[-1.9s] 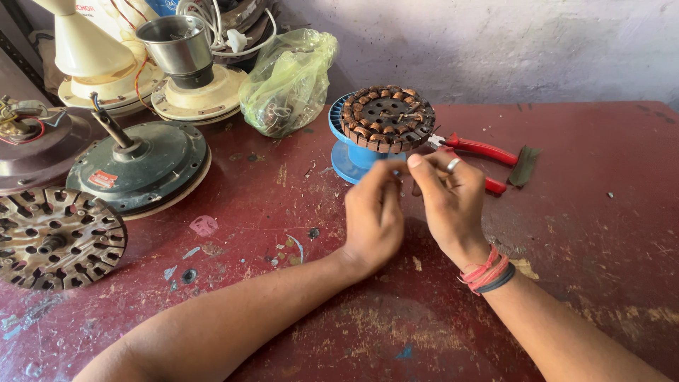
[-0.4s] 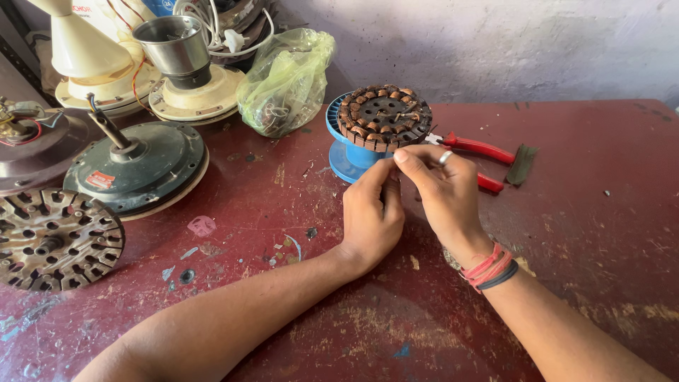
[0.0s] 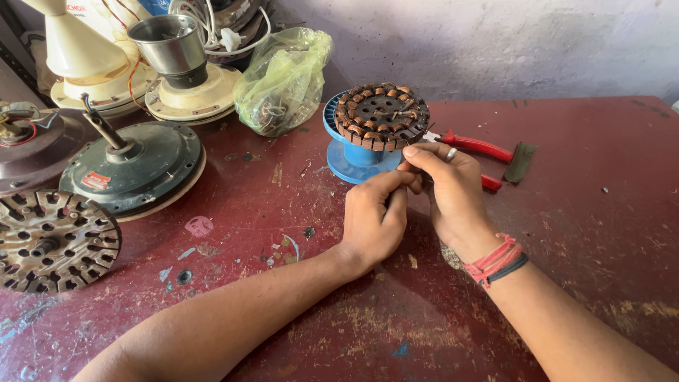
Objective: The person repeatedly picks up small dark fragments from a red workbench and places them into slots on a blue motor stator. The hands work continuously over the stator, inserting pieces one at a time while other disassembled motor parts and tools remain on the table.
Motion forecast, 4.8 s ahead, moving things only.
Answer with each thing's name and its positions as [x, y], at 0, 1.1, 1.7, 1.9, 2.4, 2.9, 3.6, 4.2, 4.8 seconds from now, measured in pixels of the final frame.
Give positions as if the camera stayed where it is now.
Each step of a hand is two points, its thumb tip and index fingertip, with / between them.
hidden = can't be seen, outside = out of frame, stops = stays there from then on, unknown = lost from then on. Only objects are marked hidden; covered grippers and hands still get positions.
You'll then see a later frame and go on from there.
left hand: [401, 187]/[413, 181] [387, 170]/[397, 167] [395, 170]/[398, 162] [395, 176]/[403, 161] [402, 189]/[417, 183] [408, 187]/[420, 182] [386, 168]/[397, 158] [393, 169]/[397, 161] [412, 187]/[420, 174]
right hand: [415, 152]/[409, 153] [426, 166]/[428, 169] [411, 156]/[403, 168] [413, 152]/[406, 161] [420, 146]/[414, 148] [425, 149]/[421, 150] [428, 158]/[427, 161] [414, 159]/[405, 171] [422, 151]/[417, 150]

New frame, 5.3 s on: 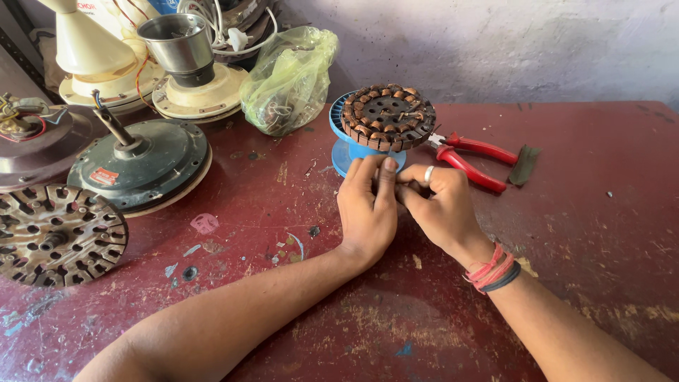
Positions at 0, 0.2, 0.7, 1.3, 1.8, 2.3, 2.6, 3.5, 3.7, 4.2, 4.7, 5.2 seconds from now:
bunch of small dark strips: [401, 183] [408, 170] [423, 175] [407, 188] [401, 172] [424, 170] [418, 169] [398, 168] [396, 177] [428, 166] [411, 176] hidden
left hand: [392, 158]/[390, 160] [399, 170]/[400, 169] [409, 190]/[418, 187] [388, 160]/[389, 161] [407, 173]/[407, 162] [412, 191]/[422, 186] [380, 171]/[390, 160] [396, 167]/[393, 165] [406, 180]/[402, 178] [426, 188]/[424, 198] [402, 170]/[400, 189] [403, 166]/[396, 167]
right hand: [401, 187]/[394, 186] [417, 157]/[411, 171] [426, 156]/[422, 154] [403, 191]/[394, 187] [409, 158]/[400, 154] [423, 154]/[416, 150] [419, 165]/[410, 161] [407, 161]/[397, 160] [401, 163]/[390, 157] [426, 141]/[421, 141] [409, 172]/[403, 172] [421, 167]/[415, 170]

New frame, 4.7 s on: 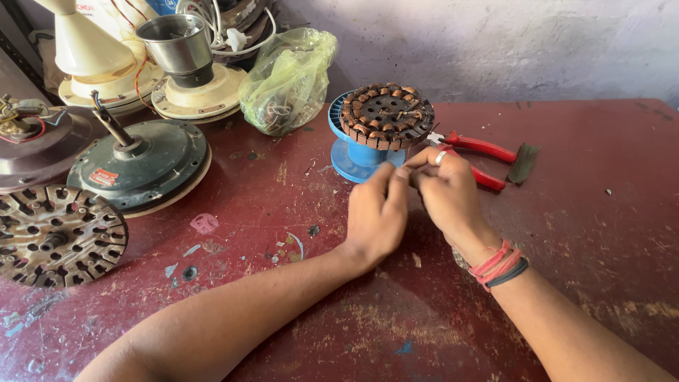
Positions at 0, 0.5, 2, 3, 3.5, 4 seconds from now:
bunch of small dark strips: [411, 175] hidden hidden [384, 193] [390, 190] [377, 202]
left hand: [402, 169]/[399, 188] [402, 165]/[395, 166] [397, 176]/[378, 199] [369, 163]/[386, 168] [354, 157]/[369, 184] [350, 155]/[362, 176]
right hand: [408, 171]/[402, 171] [421, 166]/[415, 169] [418, 166]/[420, 180] [375, 208]/[373, 205] [386, 194]/[382, 189] [376, 217]/[371, 201]

